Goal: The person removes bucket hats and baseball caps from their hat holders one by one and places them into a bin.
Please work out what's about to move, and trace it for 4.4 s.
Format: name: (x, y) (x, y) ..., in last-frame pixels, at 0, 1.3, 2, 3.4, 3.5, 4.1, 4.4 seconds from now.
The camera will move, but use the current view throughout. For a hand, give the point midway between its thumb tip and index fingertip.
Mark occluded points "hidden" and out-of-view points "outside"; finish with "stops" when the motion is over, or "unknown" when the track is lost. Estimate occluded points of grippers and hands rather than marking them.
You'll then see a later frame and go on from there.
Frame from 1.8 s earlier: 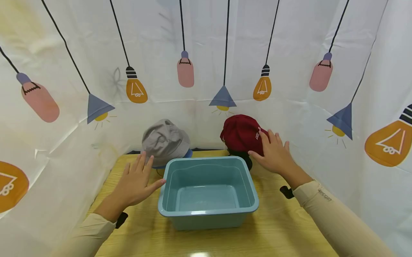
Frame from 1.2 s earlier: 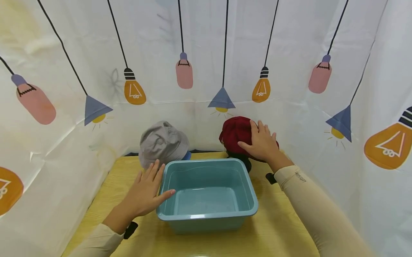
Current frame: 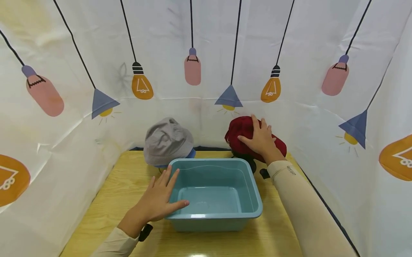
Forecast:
dark red baseball cap: (248, 136) (249, 134) (249, 131) (232, 135) (230, 136) (220, 150) (216, 158)
right hand: (247, 125) (253, 124) (257, 117) (237, 121) (235, 123) (219, 133) (213, 141)

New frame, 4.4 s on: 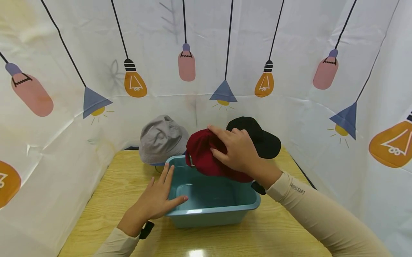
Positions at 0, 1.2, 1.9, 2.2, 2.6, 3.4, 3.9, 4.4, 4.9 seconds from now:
dark red baseball cap: (214, 154) (206, 175) (205, 184) (205, 188) (205, 189) (207, 195) stops
right hand: (210, 138) (195, 160) (192, 170) (191, 175) (190, 177) (190, 183) (196, 190) (194, 198) (197, 205)

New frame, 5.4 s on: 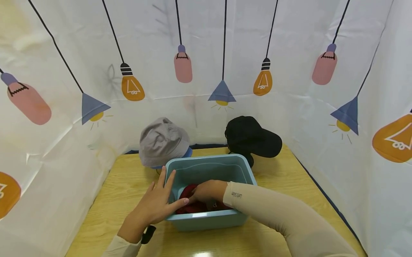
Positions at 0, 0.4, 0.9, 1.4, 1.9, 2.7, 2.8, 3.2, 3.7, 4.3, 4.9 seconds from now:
right hand: (198, 211) (198, 211) (196, 211) (197, 210) (191, 199) (200, 157) (202, 153) (213, 138) (229, 127) (237, 122) (240, 124)

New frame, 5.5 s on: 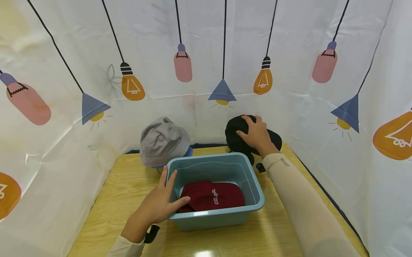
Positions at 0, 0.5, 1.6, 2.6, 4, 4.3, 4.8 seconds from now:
plain black baseball cap: (250, 134) (249, 134) (247, 133) (248, 128) (242, 123) (238, 123) (231, 125)
right hand: (242, 124) (242, 122) (246, 121) (250, 113) (244, 106) (241, 106) (235, 108)

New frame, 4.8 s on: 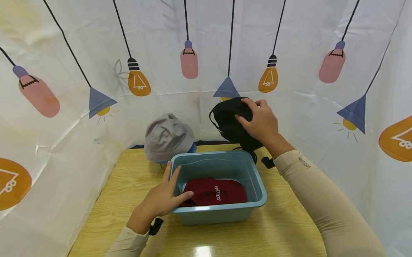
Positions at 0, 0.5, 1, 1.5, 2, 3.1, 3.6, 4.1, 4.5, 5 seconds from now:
plain black baseball cap: (237, 122) (230, 125) (226, 130) (219, 138) (215, 147) (210, 165) (209, 172) (210, 179) (210, 181) (211, 184)
right hand: (241, 106) (234, 109) (229, 115) (221, 123) (216, 131) (206, 152) (203, 158) (201, 164) (200, 165) (200, 169)

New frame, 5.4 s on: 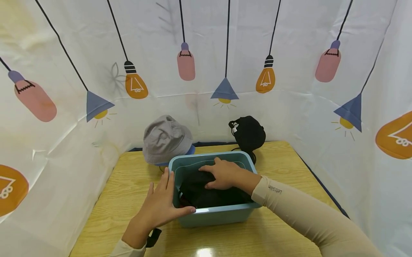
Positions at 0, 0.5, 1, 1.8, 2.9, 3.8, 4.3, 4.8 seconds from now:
right hand: (201, 180) (202, 183) (210, 186) (202, 202) stops

